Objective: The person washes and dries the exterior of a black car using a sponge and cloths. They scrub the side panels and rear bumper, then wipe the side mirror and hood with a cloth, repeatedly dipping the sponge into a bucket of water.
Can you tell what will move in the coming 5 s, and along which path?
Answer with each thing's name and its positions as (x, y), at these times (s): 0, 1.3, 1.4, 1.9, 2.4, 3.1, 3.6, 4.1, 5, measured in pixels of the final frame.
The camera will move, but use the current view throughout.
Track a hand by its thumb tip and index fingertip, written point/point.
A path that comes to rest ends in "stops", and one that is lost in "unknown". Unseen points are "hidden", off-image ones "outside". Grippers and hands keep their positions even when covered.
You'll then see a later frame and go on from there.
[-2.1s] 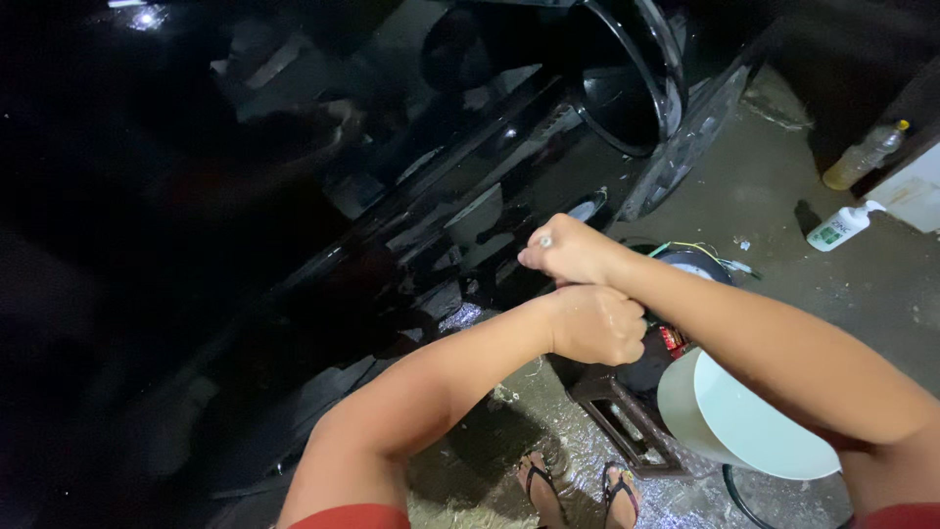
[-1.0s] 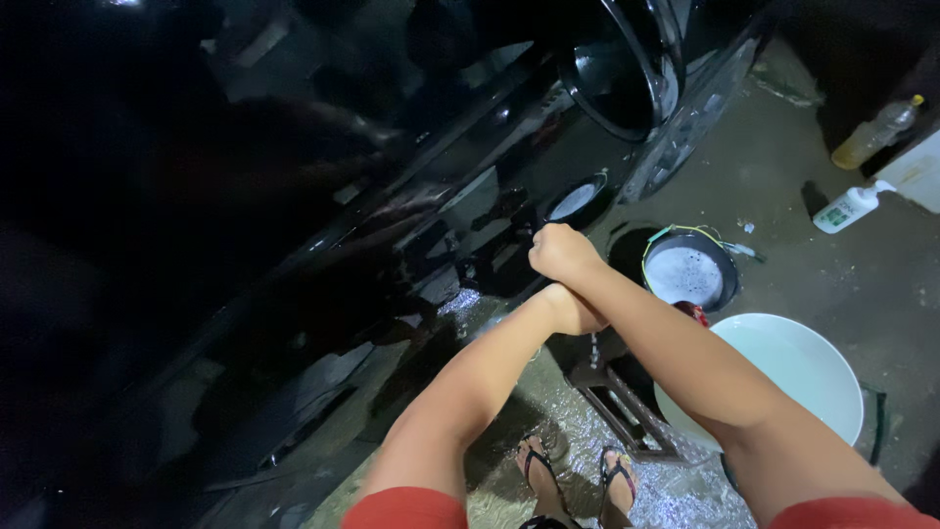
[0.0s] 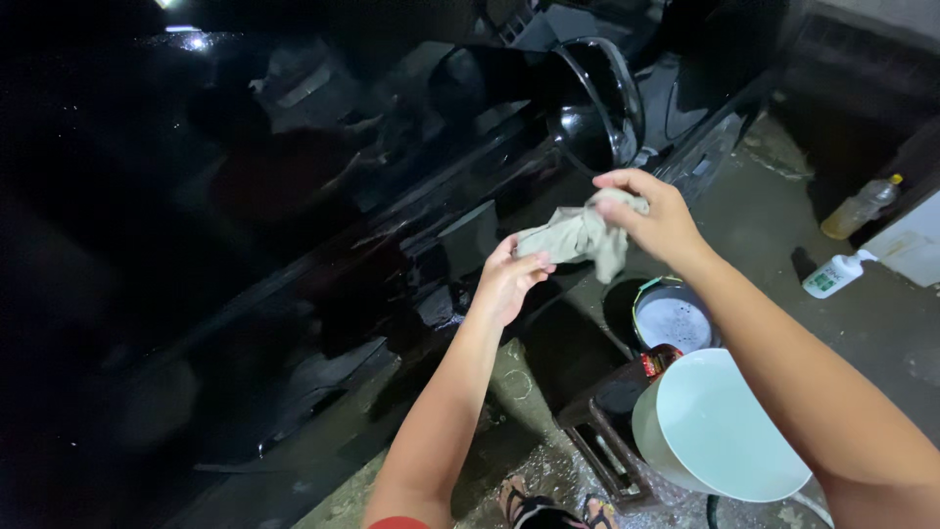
light grey chamois cloth: (583, 235) (589, 223) (615, 194) (622, 205) (656, 219) (613, 204) (594, 167) (597, 188) (598, 218)
left hand: (544, 251)/(539, 230) (582, 207)/(589, 195) (618, 209)/(611, 188) (660, 182)/(636, 155) (691, 209)/(678, 183) (616, 182)/(599, 166) (641, 190)/(610, 143) (611, 196)/(583, 165) (592, 192)/(594, 171)
right hand: (603, 208)/(599, 187) (683, 185)/(683, 175) (684, 182)/(683, 168) (727, 173)/(712, 157) (736, 155)/(720, 142) (682, 139)/(675, 124) (677, 153)/(667, 137) (660, 145)/(646, 135) (657, 131)/(640, 126)

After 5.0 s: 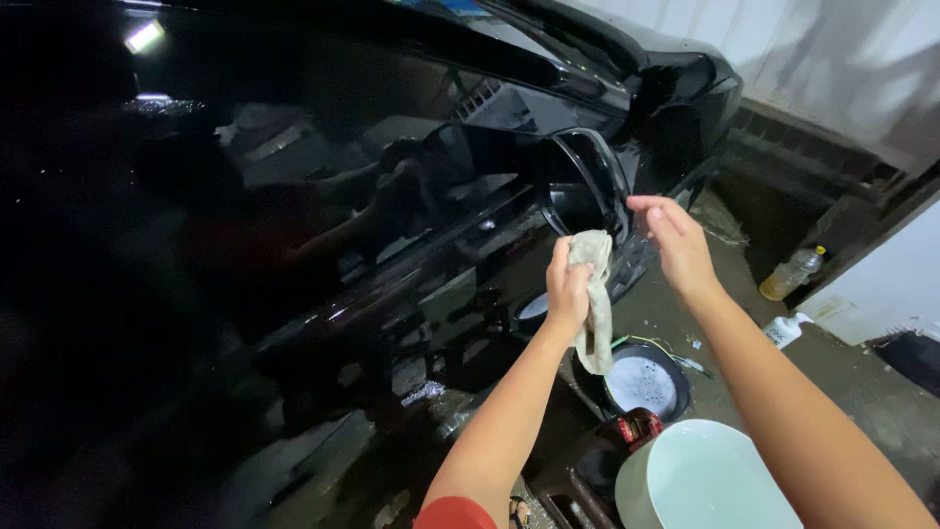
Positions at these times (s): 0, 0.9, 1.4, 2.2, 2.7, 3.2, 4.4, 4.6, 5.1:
light grey chamois cloth: (593, 291) (510, 229) (523, 275) (495, 201) (479, 209) (459, 195) (507, 244) (506, 276) (472, 328)
left hand: (587, 266)/(586, 244) (506, 195)/(509, 190) (508, 229)/(520, 224) (459, 278)/(424, 219) (481, 298)/(417, 210) (478, 320)/(430, 223) (489, 317)/(449, 217) (491, 310)/(451, 216) (488, 303)/(455, 222)
right hand: (651, 212)/(630, 203) (640, 217)/(625, 209) (567, 229)/(557, 218) (442, 236)/(440, 201) (430, 214)/(427, 190) (424, 184)/(420, 175) (514, 232)/(491, 227) (521, 232)/(494, 228) (492, 283)/(463, 280)

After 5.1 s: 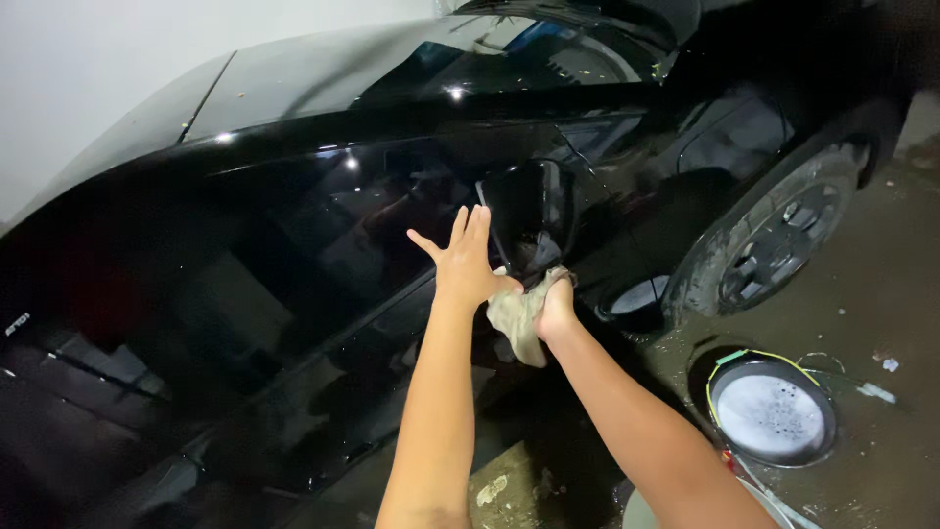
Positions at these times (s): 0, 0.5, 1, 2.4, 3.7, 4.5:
light grey chamois cloth: (526, 313) (508, 318) (441, 346) (384, 470) (489, 477) (535, 481)
left hand: (518, 294)/(480, 209) (494, 309)/(477, 293) (388, 337)/(391, 332) (338, 418)/(330, 401) (489, 497)/(502, 455) (568, 464)/(567, 455)
right hand: (550, 266)/(519, 262) (508, 286)/(503, 287) (466, 290)/(454, 314) (412, 489)/(380, 453) (463, 463)/(484, 450) (543, 419)/(517, 411)

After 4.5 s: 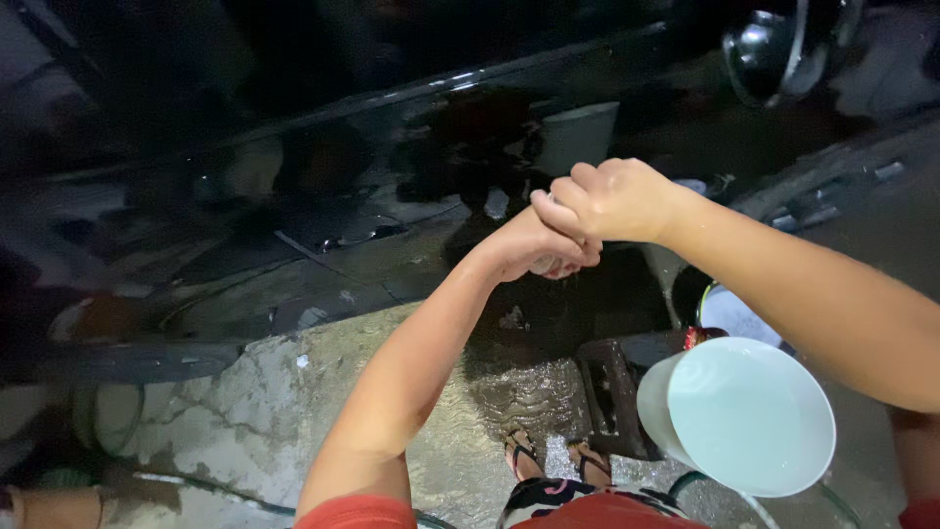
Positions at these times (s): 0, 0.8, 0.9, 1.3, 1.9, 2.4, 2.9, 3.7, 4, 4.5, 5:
light grey chamois cloth: (548, 264) hidden hidden hidden (521, 226) (502, 238) (477, 238) (491, 248) (502, 221) (504, 233) (513, 210)
left hand: (584, 257)/(586, 249) (569, 194)/(585, 160) (572, 202)/(588, 159) (584, 184)/(594, 158) (545, 255)/(500, 212) (480, 240)/(474, 225) (454, 200)/(459, 208) (471, 209)/(472, 214) (446, 165)/(452, 167) (472, 194)/(473, 199) (473, 161)/(459, 151)
right hand: (573, 213)/(550, 196) (576, 208)/(578, 196) (575, 210)/(577, 197) (570, 214)/(575, 202) (538, 222)/(535, 207) (502, 215)/(491, 196) (484, 212)/(495, 206) (514, 204)/(524, 207) (527, 192)/(537, 188) (527, 194)/(542, 186) (556, 208)/(560, 178)

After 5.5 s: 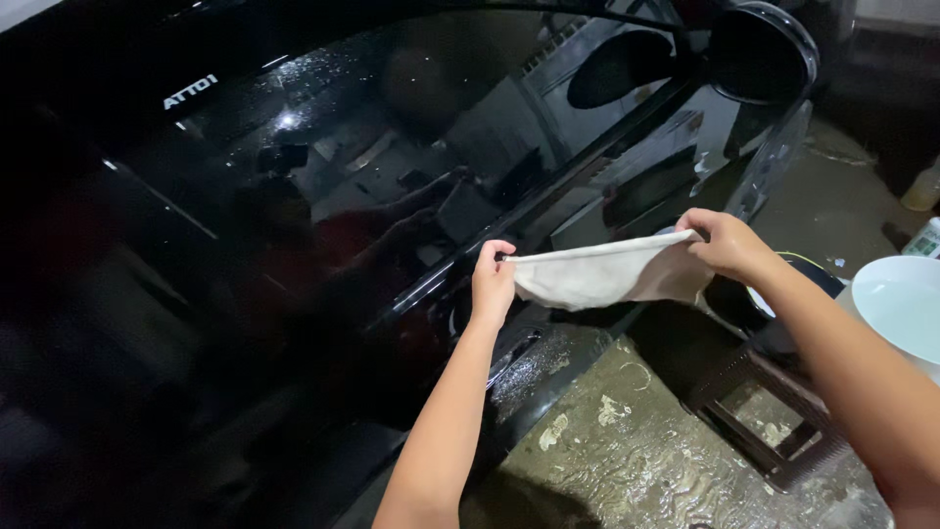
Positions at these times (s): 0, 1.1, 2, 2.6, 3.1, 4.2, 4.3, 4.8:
light grey chamois cloth: (605, 273) (593, 295) (472, 120) (377, 111) (378, 87) (469, 75) (484, 75) (523, 86)
left hand: (508, 264)/(510, 253) (573, 249)/(574, 259) (401, 126)/(395, 106) (325, 155)/(281, 121) (304, 170)/(268, 132) (447, 131)/(403, 66) (454, 137)/(412, 72) (504, 145)/(475, 75)
right hand: (688, 249)/(679, 238) (600, 229)/(598, 240) (462, 118)/(492, 69) (330, 162)/(298, 112) (339, 145)/(299, 91) (443, 123)/(423, 72) (456, 121)/(439, 69) (497, 127)/(482, 82)

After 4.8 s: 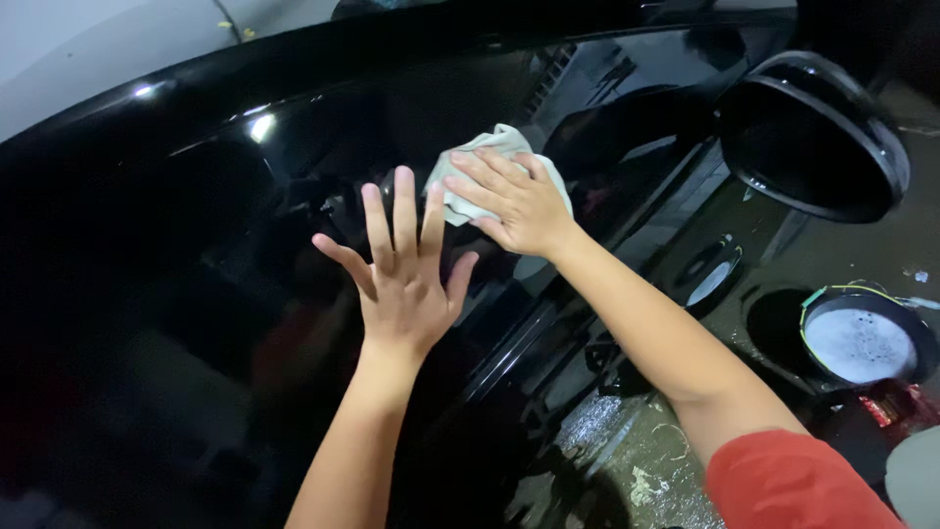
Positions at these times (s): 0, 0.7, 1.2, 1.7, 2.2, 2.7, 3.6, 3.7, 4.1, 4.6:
light grey chamois cloth: (496, 176) (612, 142) (655, 158) (648, 184) (650, 201) (639, 216) (542, 272) (534, 277) (522, 316) (529, 330)
left hand: (472, 248)/(432, 186) (545, 259)/(520, 199) (556, 268)/(534, 208) (549, 279)/(531, 227) (543, 278)/(525, 230) (544, 275)/(537, 231) (493, 292)/(480, 251) (492, 290)/(477, 250) (480, 291)/(462, 248) (495, 311)/(491, 301)
right hand: (473, 217)/(452, 177) (594, 157)/(609, 120) (648, 133)/(668, 125) (640, 161)/(648, 159) (626, 199)/(627, 199) (613, 217)/(613, 212) (504, 287)/(505, 280) (495, 295)/(495, 285) (529, 257)/(495, 261) (540, 283)/(525, 259)

